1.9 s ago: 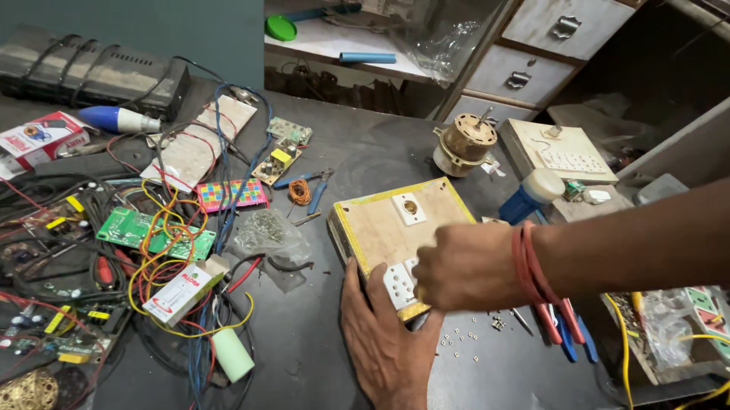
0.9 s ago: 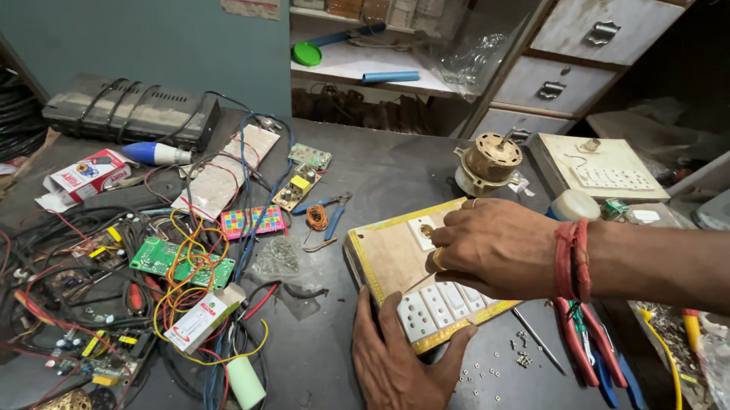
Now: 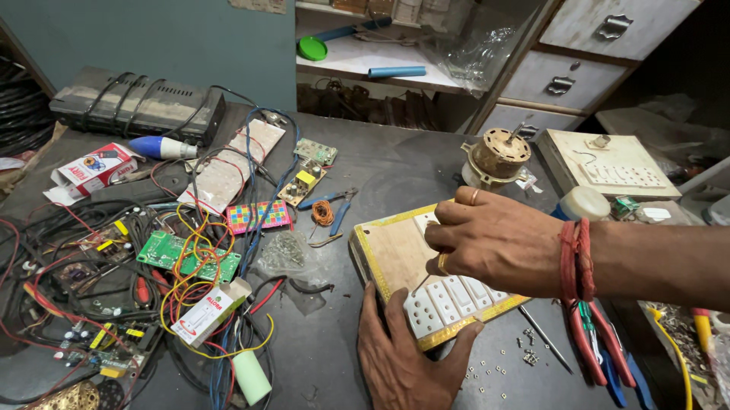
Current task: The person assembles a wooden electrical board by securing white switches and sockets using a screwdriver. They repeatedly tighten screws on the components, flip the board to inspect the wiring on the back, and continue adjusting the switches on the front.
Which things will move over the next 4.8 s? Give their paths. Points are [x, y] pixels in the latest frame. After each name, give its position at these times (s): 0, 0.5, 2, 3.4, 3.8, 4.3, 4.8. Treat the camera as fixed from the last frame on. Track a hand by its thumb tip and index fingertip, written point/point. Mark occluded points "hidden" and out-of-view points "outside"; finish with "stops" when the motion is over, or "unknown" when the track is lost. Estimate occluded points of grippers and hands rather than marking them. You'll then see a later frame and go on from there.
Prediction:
red-handled screwdriver: [423, 281] [423, 283] [425, 280] [459, 278] [459, 277] [456, 278] [453, 278]
left hand: [478, 328]/[394, 290] [479, 327]/[395, 289] [472, 331]/[394, 291] [467, 329]/[428, 289] stops
right hand: [455, 273]/[432, 272] [459, 277]/[440, 273] [432, 275]/[437, 268] [477, 284]/[477, 273] [480, 282]/[474, 269] [489, 274]/[466, 269] [487, 275]/[461, 270]

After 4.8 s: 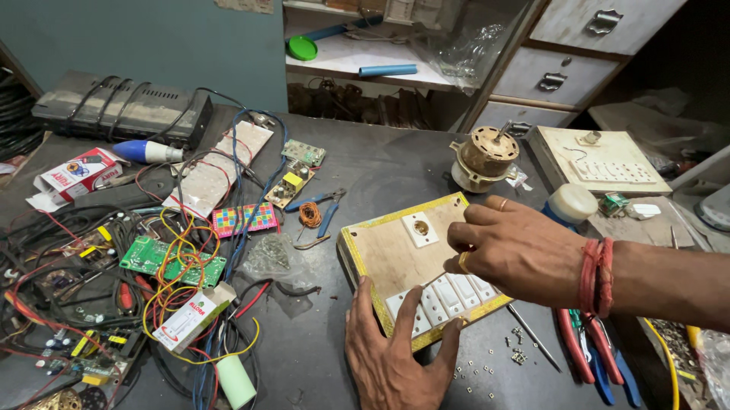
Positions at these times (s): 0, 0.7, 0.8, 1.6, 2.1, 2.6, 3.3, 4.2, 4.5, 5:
red-handled screwdriver: [440, 277] [447, 263] [440, 277] [424, 280] [431, 279] [502, 292] [492, 292] [486, 294] [481, 291] [476, 285]
right hand: [474, 273]/[448, 268] [446, 276]/[453, 265] [449, 284]/[446, 267] [453, 284]/[464, 271] [436, 272]/[454, 272] [528, 300]/[512, 288] [519, 293]/[519, 283] [521, 292]/[517, 290] [492, 287]/[492, 278] [504, 283]/[503, 275]

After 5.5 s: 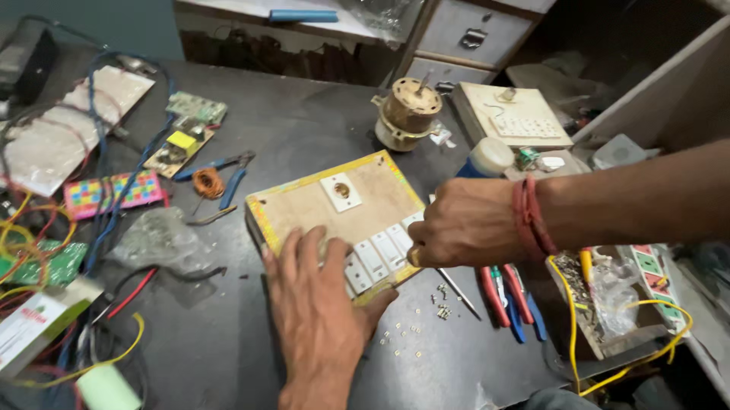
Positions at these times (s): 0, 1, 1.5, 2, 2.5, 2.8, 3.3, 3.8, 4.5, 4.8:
red-handled screwdriver: [406, 259] [411, 260] [412, 263] [427, 264] [442, 265] [483, 280] [489, 306] [465, 232] [449, 234] [444, 239]
left hand: [392, 297]/[348, 243] [419, 287]/[384, 233] [406, 278]/[380, 235] [405, 274]/[385, 229] [408, 272]/[377, 221] [416, 266]/[374, 218] [420, 287]/[384, 226] [421, 296]/[392, 242] [403, 290]/[390, 241] [404, 290]/[389, 242]
right hand: [447, 256]/[445, 250] [427, 255]/[434, 242] [423, 258]/[441, 249] [448, 256]/[446, 253] [435, 265]/[447, 289] [488, 289]/[475, 272] [474, 318]/[475, 292] [458, 247]/[454, 199] [443, 251]/[437, 194] [446, 244]/[430, 184]

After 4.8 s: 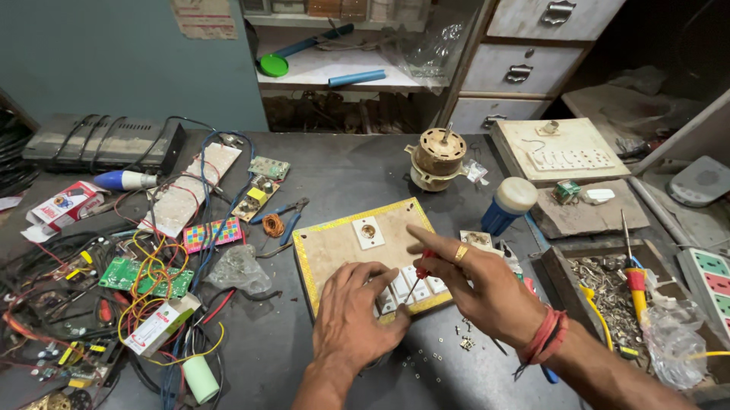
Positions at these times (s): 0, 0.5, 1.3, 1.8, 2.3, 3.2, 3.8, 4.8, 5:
right hand: [426, 275]/[407, 228] [408, 269]/[403, 234] [426, 274]/[417, 228] [409, 276]/[401, 237] [419, 273]/[410, 234] [416, 270]/[418, 228] [429, 277]/[419, 237] [406, 275]/[391, 239] [407, 273]/[400, 239]

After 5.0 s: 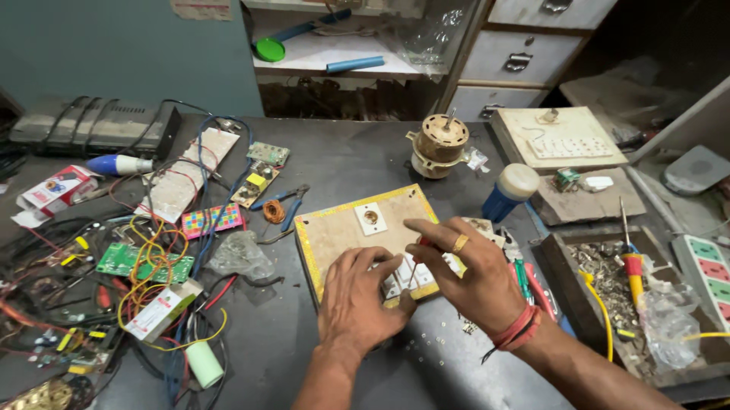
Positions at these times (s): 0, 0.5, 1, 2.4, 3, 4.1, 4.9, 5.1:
red-handled screwdriver: [417, 255] [510, 281] [490, 326] [413, 268] [413, 266] [469, 254] [466, 248] [463, 250]
left hand: [405, 296]/[396, 262] [411, 295]/[396, 259] [396, 297]/[385, 257] [384, 303]/[377, 252] [386, 305]/[380, 253] [424, 290]/[414, 247] stops
right hand: [413, 256]/[406, 222] [513, 266]/[512, 243] [496, 310]/[499, 288] [425, 271]/[411, 234] [416, 263]/[415, 239] [472, 255]/[470, 216] [464, 244]/[472, 208] [460, 245]/[468, 207]

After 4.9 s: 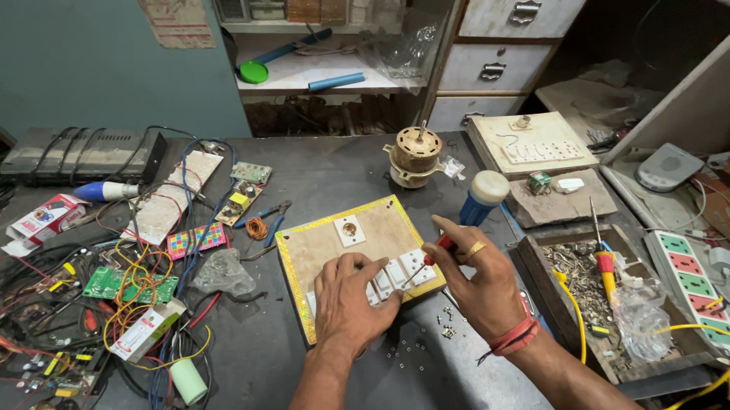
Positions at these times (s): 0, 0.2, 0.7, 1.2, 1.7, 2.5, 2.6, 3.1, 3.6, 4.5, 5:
red-handled screwdriver: [430, 259] [427, 260] [425, 262] [419, 263] [424, 264] [424, 262] [422, 265] [422, 263] [420, 261] [421, 259] [440, 246]
left hand: [397, 297]/[387, 259] [398, 297]/[386, 259] [394, 314]/[373, 256] [338, 325]/[320, 286] [387, 318]/[356, 265] [397, 296]/[387, 262] stops
right hand: [428, 254]/[433, 220] [425, 255]/[429, 219] [429, 259]/[426, 216] [427, 262]/[421, 215] [431, 262]/[423, 222] [433, 261]/[419, 221] [429, 264]/[415, 224] [427, 262]/[413, 222] [427, 263]/[409, 221] [420, 261]/[411, 223] [444, 247]/[448, 224]

